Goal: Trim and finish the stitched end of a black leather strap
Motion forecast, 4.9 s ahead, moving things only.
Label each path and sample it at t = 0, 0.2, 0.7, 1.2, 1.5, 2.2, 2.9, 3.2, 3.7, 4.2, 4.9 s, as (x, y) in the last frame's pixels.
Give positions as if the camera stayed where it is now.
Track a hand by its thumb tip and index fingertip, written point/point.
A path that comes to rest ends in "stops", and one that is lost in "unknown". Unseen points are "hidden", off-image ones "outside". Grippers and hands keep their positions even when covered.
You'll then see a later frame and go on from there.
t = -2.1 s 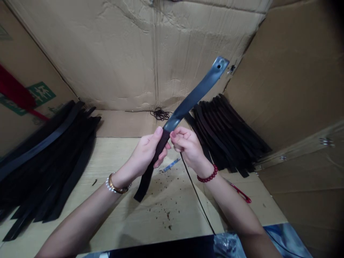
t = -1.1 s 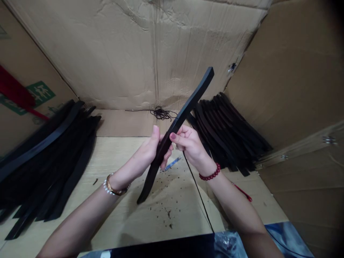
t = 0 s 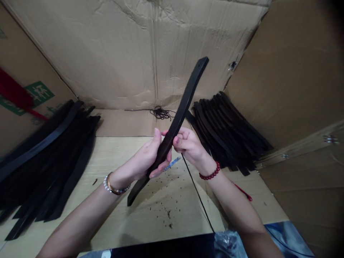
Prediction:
left hand: (159, 127)/(171, 158) (162, 126)/(170, 148) (161, 127)/(173, 157) (161, 128)/(171, 162) (164, 127)/(170, 146) (166, 130)/(172, 154) (165, 128)/(168, 158) (172, 131)/(174, 149) (165, 129)/(174, 152) (165, 129)/(173, 160) (165, 128)/(174, 147)
right hand: (171, 138)/(166, 137) (169, 132)/(176, 135) (171, 137)/(172, 136) (173, 136)/(167, 136) (172, 129)/(179, 133) (173, 131)/(175, 134) (174, 134)/(169, 134) (172, 130)/(182, 134) (173, 132)/(176, 135) (175, 139)/(173, 137) (172, 129)/(177, 133)

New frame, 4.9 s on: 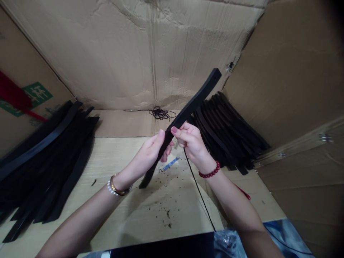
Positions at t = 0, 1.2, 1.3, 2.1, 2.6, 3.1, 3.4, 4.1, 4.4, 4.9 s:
curved black strap with cord-wrapped middle: (168, 136) (164, 138) (164, 140) (169, 144) (169, 144) (169, 144) (169, 138) (170, 143) (170, 137) (171, 140)
left hand: (164, 128)/(173, 147) (160, 125)/(169, 149) (160, 126)/(166, 155) (162, 129)/(174, 159) (165, 130)/(173, 160) (165, 132)/(171, 167) (168, 130)/(173, 151) (167, 132)/(171, 163) (171, 133)/(173, 151) (173, 135)/(175, 152)
right hand: (170, 128)/(176, 133) (170, 128)/(176, 134) (171, 129)/(169, 134) (175, 131)/(174, 134) (176, 131)/(173, 135) (177, 134)/(170, 136) (173, 127)/(181, 134) (176, 130)/(173, 135) (175, 126)/(182, 133) (175, 128)/(184, 135)

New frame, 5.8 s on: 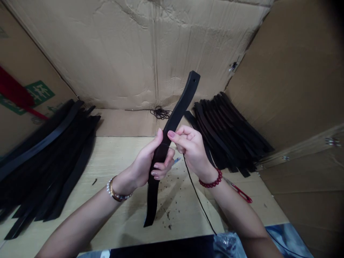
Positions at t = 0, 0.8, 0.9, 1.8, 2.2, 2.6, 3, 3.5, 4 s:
curved black strap with cord-wrapped middle: (163, 147) (160, 148) (160, 148) (162, 150) (172, 141) (176, 146) (169, 145) stops
long dark cord: (194, 188) (193, 189) (193, 189) (192, 189) (199, 187) stops
left hand: (161, 128)/(165, 164) (160, 131)/(163, 166) (160, 131)/(164, 165) (151, 127)/(167, 175) (174, 138)/(172, 147) (171, 136)/(180, 156) (168, 134)/(175, 149) (172, 139)/(176, 148) (170, 137)/(177, 148)
right hand: (169, 132)/(179, 140) (165, 139)/(177, 146) (165, 139)/(177, 146) (170, 143)/(159, 143) (176, 133)/(186, 137) (182, 140)/(171, 138) (181, 135)/(175, 137) (179, 131)/(179, 136) (179, 131)/(182, 134)

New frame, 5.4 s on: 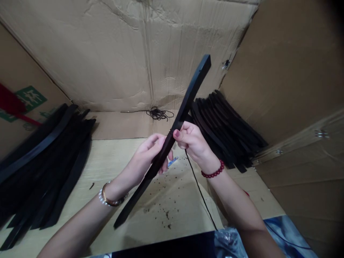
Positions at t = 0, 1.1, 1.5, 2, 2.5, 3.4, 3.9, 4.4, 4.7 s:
curved black strap with cord-wrapped middle: (167, 145) (161, 147) (159, 147) (155, 150) (153, 154) (165, 145) (163, 150) (155, 151) (154, 153)
long dark cord: (198, 185) (196, 184) (196, 185) (193, 187) (190, 188) (197, 185) stops
left hand: (167, 137)/(170, 147) (159, 139)/(170, 154) (159, 132)/(169, 161) (152, 134)/(168, 159) (146, 130)/(155, 173) (169, 141)/(170, 149) (163, 138)/(174, 162) (156, 136)/(169, 163) (157, 139)/(167, 164)
right hand: (172, 134)/(177, 135) (174, 133)/(164, 134) (161, 138)/(170, 143) (158, 142)/(162, 146) (160, 145)/(153, 142) (167, 137)/(176, 139) (169, 141)/(164, 141) (161, 146)/(165, 150) (160, 149)/(164, 153)

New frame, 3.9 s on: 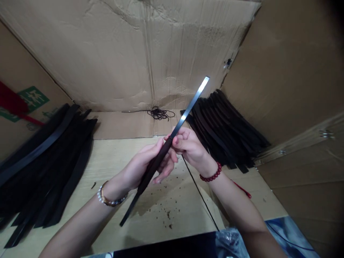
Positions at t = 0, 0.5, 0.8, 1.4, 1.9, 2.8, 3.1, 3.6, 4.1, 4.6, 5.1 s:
curved black strap with cord-wrapped middle: (164, 150) (157, 151) (155, 153) (160, 145) (163, 149) (164, 150) (167, 150) (159, 150) (158, 152) (157, 150) (154, 152)
long dark cord: (197, 186) (195, 186) (197, 186) (197, 186) (200, 187) (196, 187) (200, 188) (198, 187) (198, 189) (197, 187) (203, 182)
left hand: (164, 138)/(175, 162) (158, 136)/(170, 163) (158, 140)/(169, 164) (166, 141)/(172, 150) (167, 138)/(171, 149) (161, 139)/(173, 158) (165, 139)/(175, 153) (157, 133)/(167, 160) (162, 135)/(170, 156) (163, 136)/(167, 149) (163, 135)/(169, 137)
right hand: (170, 141)/(165, 141) (163, 146)/(167, 150) (162, 150)/(165, 153) (169, 139)/(169, 140) (170, 137)/(181, 140) (172, 141)/(167, 141) (168, 142)/(178, 142) (165, 139)/(170, 144) (166, 142)/(172, 149) (165, 142)/(168, 146) (177, 146)/(182, 151)

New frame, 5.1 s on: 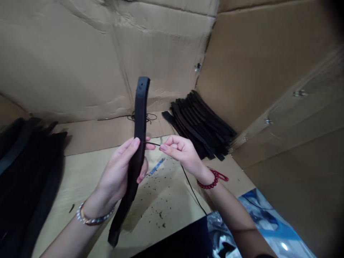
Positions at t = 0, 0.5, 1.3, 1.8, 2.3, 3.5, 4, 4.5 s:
curved black strap with cord-wrapped middle: (138, 158) (158, 170) (157, 167) (158, 169) (162, 174) (149, 162) (155, 168) (165, 188)
red thread snips: (219, 176) (219, 176) (205, 171) (173, 169) (173, 170) (209, 165) (224, 173) (224, 173)
long dark cord: (186, 176) (179, 167) (189, 181) (177, 161) (200, 200) (183, 180) (184, 181) (195, 193)
left hand: (144, 140)/(151, 140) (169, 155)/(174, 156) (165, 151)/(170, 153) (167, 154)/(173, 155) (171, 160)/(178, 159) (154, 146)/(163, 146) (162, 150)/(171, 150) (176, 171)/(178, 177)
right hand: (159, 148)/(165, 152) (182, 173)/(180, 172) (201, 176)/(201, 168) (171, 171)/(168, 174) (167, 174)/(168, 174) (206, 169)/(206, 167) (193, 193)/(190, 182) (227, 217)/(230, 231)

